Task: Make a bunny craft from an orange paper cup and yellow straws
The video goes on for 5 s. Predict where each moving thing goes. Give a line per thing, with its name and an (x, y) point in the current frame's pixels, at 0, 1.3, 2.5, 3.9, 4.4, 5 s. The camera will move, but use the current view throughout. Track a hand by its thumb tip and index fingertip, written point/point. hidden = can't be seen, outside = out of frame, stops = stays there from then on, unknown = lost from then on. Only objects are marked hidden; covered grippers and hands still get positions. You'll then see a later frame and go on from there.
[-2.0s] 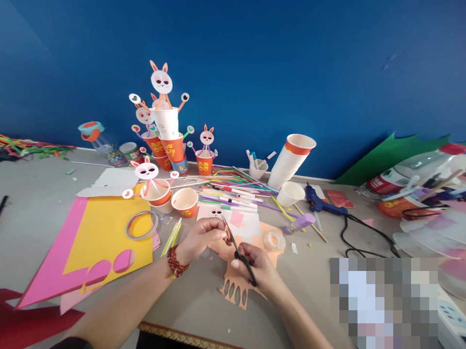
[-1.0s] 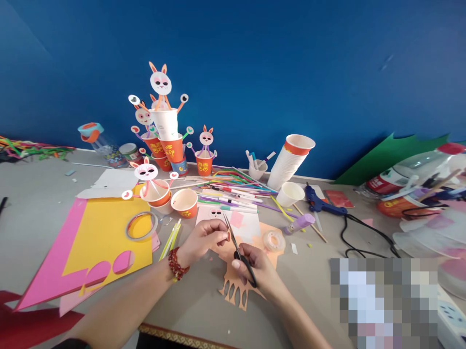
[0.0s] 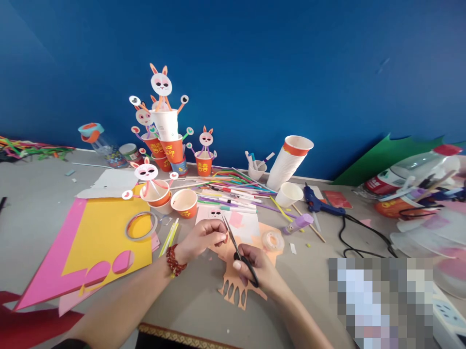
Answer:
black-handled scissors: (237, 251) (238, 252) (265, 281) (267, 298) stops
left hand: (227, 236)/(223, 240) (226, 238)/(222, 241) (229, 219)/(227, 224) (221, 224)/(221, 229) (214, 221)/(219, 210) (215, 218)/(217, 219)
right hand: (230, 262)/(242, 265) (229, 267)/(246, 264) (263, 283)/(268, 283) (239, 244)/(237, 247) stops

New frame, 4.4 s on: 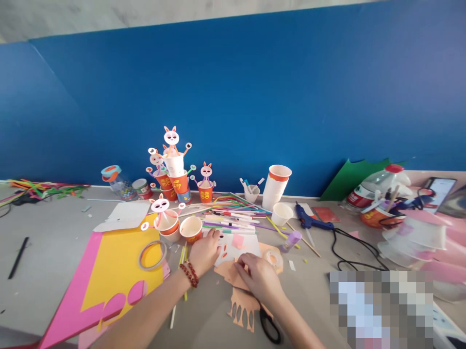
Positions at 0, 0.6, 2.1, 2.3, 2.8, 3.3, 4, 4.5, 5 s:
round paper bunny face cutout: (218, 236) hidden (247, 273) (245, 276) (243, 270) (252, 267) (248, 262) (243, 251) (248, 248)
purple and white glue stick: (293, 239) (293, 239) (293, 239) (293, 239) (293, 239) (296, 240) (300, 260) (281, 252) (275, 268)
purple glue stick cap: (285, 246) (285, 246) (285, 246) (285, 246) (285, 246) (286, 239) (288, 254) (282, 231) (265, 248)
left hand: (218, 245)/(222, 233) (219, 241)/(220, 243) (228, 267)/(239, 260) (232, 272)/(241, 275) (232, 268)/(239, 275) (241, 270)/(244, 274) (239, 266)/(242, 270) (237, 251)/(232, 258) (242, 246)/(241, 249)
right hand: (240, 263)/(241, 270) (241, 263)/(242, 271) (264, 278)/(255, 275) (260, 279)/(252, 273) (267, 272)/(264, 274) (295, 239)/(305, 236) (299, 262)/(299, 260) (297, 273)/(282, 246) (271, 253)/(265, 257)

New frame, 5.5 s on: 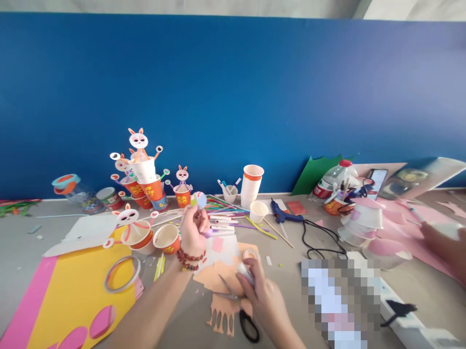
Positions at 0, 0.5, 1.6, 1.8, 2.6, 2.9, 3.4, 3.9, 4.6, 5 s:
round paper bunny face cutout: (199, 201) (257, 224) (234, 290) (231, 290) (224, 261) (223, 258) hidden hidden (217, 264) (222, 263)
purple and white glue stick: (247, 274) (272, 269) (252, 273) (252, 275) (243, 273) (244, 275) (242, 278) (243, 279) (241, 274) (246, 278)
purple glue stick cap: (208, 232) hidden (241, 229) stops
left hand: (221, 212)/(224, 207) (256, 224)/(251, 228) (217, 284)/(227, 281) (216, 283)/(225, 281) (220, 263)/(230, 260) (217, 266)/(228, 254) (218, 270)/(232, 253) (218, 270)/(229, 258) (219, 268)/(229, 259) (216, 273)/(226, 254)
right hand: (239, 270)/(242, 263) (268, 267)/(267, 259) (240, 275)/(247, 267) (241, 276)/(248, 270) (244, 275)/(242, 263) (242, 280)/(239, 267) (242, 284)/(240, 271) (238, 283)/(242, 273) (234, 277)/(237, 267) (238, 282)/(241, 269)

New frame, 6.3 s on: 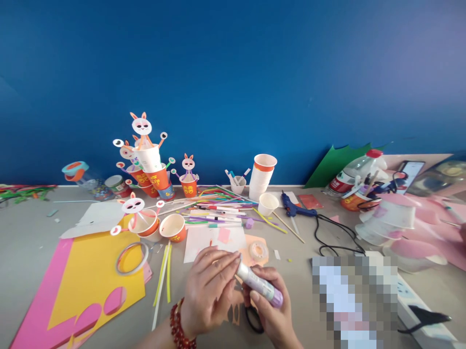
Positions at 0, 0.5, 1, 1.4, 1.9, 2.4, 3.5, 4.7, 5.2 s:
purple and white glue stick: (260, 284) (258, 286) (259, 282) (257, 288) (253, 288) (253, 286) (253, 289) (248, 285) (245, 286)
left hand: (228, 282)/(244, 264) (232, 295)/(240, 260) (230, 299)/(239, 266) (228, 292)/(238, 262) (222, 282)/(235, 261) (223, 281)/(235, 262) (224, 281)/(235, 263) (221, 274)/(226, 257) (219, 277)/(225, 258)
right hand: (254, 291)/(256, 276) (250, 293)/(253, 278) (251, 284)/(255, 274) (248, 288)/(251, 279) (245, 287)/(247, 277) (245, 284)/(245, 276) (244, 286)/(245, 278) (240, 281)/(241, 274) (238, 283)/(240, 275)

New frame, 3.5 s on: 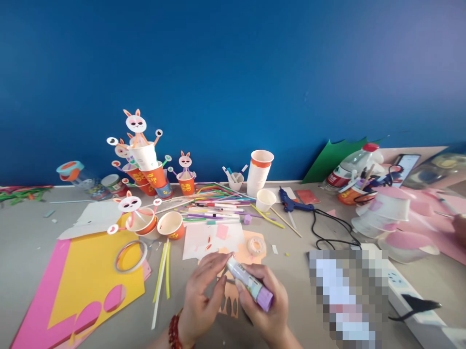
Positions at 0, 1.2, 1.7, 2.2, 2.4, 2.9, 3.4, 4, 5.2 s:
round paper bunny face cutout: (226, 264) (223, 264) (222, 265) (221, 266) (220, 265) (219, 266) stops
purple and white glue stick: (250, 283) (245, 279) (243, 281) (243, 279) (243, 281) (242, 283) (242, 285) (238, 289) (235, 291)
left hand: (222, 277)/(232, 258) (219, 270)/(223, 253) (217, 273)/(223, 254) (214, 272)/(219, 254) (216, 272)/(218, 253) (215, 276)/(214, 253) (213, 273)/(211, 251) stops
right hand: (242, 281)/(243, 273) (238, 276)/(238, 270) (236, 278)/(237, 270) (235, 275)/(237, 268) (235, 278)/(236, 270) (235, 280)/(236, 272) (234, 281)/(235, 272) (232, 285)/(230, 275) (230, 288)/(227, 278)

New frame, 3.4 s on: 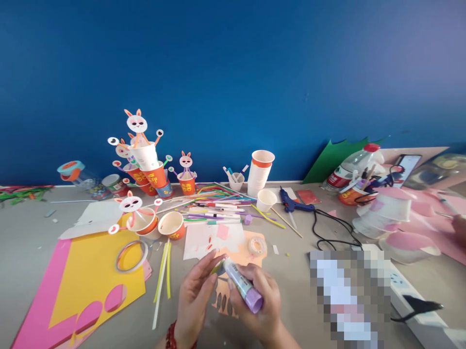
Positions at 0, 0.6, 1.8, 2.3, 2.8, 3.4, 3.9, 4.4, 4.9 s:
purple and white glue stick: (243, 285) (239, 289) (236, 291) (237, 290) (234, 290) (241, 282) (235, 285) (240, 282) (237, 288)
left hand: (214, 273)/(212, 251) (215, 268)/(212, 251) (214, 271)/(213, 253) (212, 271)/(212, 254) (216, 273)/(220, 258) (218, 273)/(224, 261) (218, 272)/(223, 257) stops
right hand: (235, 281)/(237, 272) (233, 285)/(231, 276) (231, 288)/(228, 278) (231, 286)/(230, 278) (229, 285)/(228, 278) (233, 279)/(234, 272) (228, 282)/(228, 275) (232, 280)/(233, 273) (232, 285)/(231, 276)

